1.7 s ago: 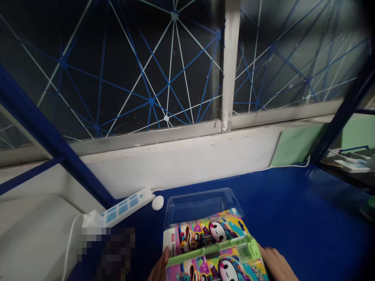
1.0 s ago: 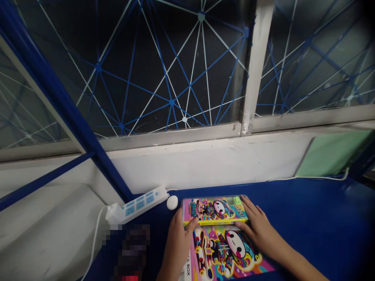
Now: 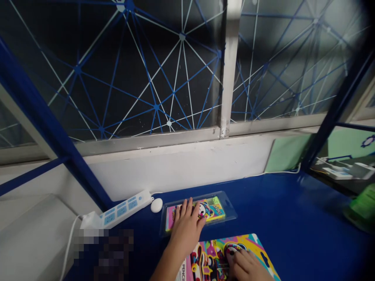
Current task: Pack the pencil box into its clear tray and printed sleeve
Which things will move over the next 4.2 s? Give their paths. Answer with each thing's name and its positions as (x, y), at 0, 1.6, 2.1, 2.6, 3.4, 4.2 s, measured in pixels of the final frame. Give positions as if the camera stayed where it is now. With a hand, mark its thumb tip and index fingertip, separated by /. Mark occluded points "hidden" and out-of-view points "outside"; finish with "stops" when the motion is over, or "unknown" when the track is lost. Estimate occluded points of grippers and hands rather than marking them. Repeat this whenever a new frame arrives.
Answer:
colorful cartoon pencil box: (196, 213) hidden (187, 239) (186, 242) (185, 249) hidden
clear plastic tray: (198, 214) hidden (187, 249) (184, 248) (178, 247) hidden
printed cardboard sleeve: (229, 264) (264, 221) (260, 221) (252, 229) (240, 234) (213, 243)
right hand: (226, 277)/(224, 262) (244, 203)/(249, 209) (241, 201)/(245, 205) (238, 206)/(243, 212) (217, 253)/(207, 235) (247, 227)/(247, 220)

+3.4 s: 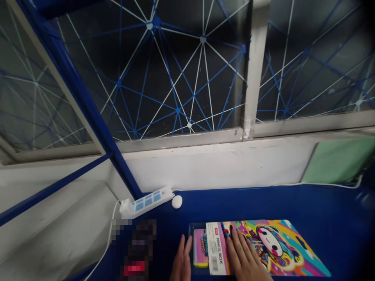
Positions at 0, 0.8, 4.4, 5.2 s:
colorful cartoon pencil box: (202, 247) hidden hidden (208, 265)
clear plastic tray: (196, 244) hidden hidden (206, 261)
printed cardboard sleeve: (264, 248) (231, 249) (224, 272) (278, 272)
left hand: (183, 251)/(189, 237) (179, 255)/(176, 236) outside/(183, 240) outside/(207, 236)
right hand: (235, 260)/(225, 240) (273, 242)/(273, 234) outside/(247, 264) outside/(247, 270)

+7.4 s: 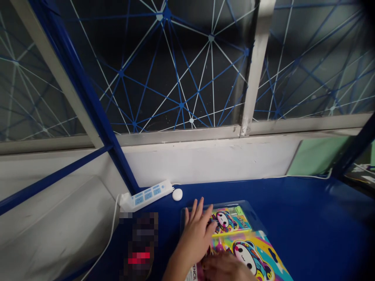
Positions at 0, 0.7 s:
colorful cartoon pencil box: (221, 222) (211, 224)
clear plastic tray: (223, 220) (213, 221)
printed cardboard sleeve: (237, 261) (231, 252)
left hand: (213, 222)/(212, 205) (189, 249)/(177, 220)
right hand: (212, 272)/(204, 266) (226, 237)/(220, 214)

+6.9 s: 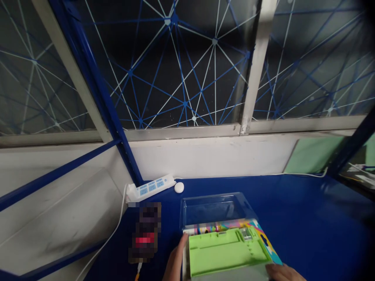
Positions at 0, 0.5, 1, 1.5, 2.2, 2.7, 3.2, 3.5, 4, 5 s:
colorful cartoon pencil box: hidden (227, 250) (218, 226) (212, 208) (212, 211) (215, 212) (212, 209) (210, 209) stops
clear plastic tray: (217, 212) (217, 212) (217, 212) (217, 212) (217, 212) (217, 211) (213, 209) (211, 210) (208, 215) (209, 215)
printed cardboard sleeve: (230, 240) (230, 240) (230, 240) (230, 240) (230, 240) (240, 261) (255, 257) (253, 250) (265, 236) (284, 211)

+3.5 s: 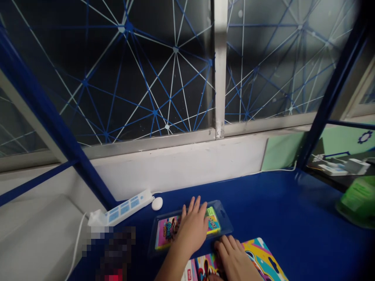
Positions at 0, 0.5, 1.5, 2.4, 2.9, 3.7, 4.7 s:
clear plastic tray: (190, 228) (188, 234) stops
printed cardboard sleeve: (234, 269) (245, 249) (261, 215) (255, 219) (253, 218) (258, 219) (261, 218)
left hand: (205, 219)/(206, 205) (210, 221)/(211, 207) (211, 223)/(213, 210) (213, 207)/(218, 203) (216, 205)/(221, 201) (218, 205)/(221, 203) (217, 204)/(220, 211)

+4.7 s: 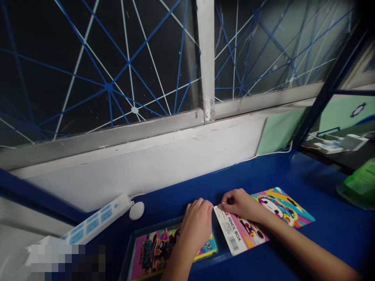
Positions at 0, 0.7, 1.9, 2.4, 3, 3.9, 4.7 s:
printed cardboard sleeve: (264, 219) (260, 219) (262, 218) (257, 219) (250, 222) (196, 252) (193, 249)
left hand: (210, 206)/(214, 214) (210, 207)/(214, 213) (207, 207)/(215, 201) (206, 206)/(213, 197) (176, 261)/(173, 234) outside/(131, 263) outside/(138, 278)
right hand: (218, 206)/(225, 209) (214, 204)/(222, 207) (212, 209)/(215, 208) (207, 205)/(210, 202) (216, 204)/(220, 201) outside (232, 225)/(229, 219)

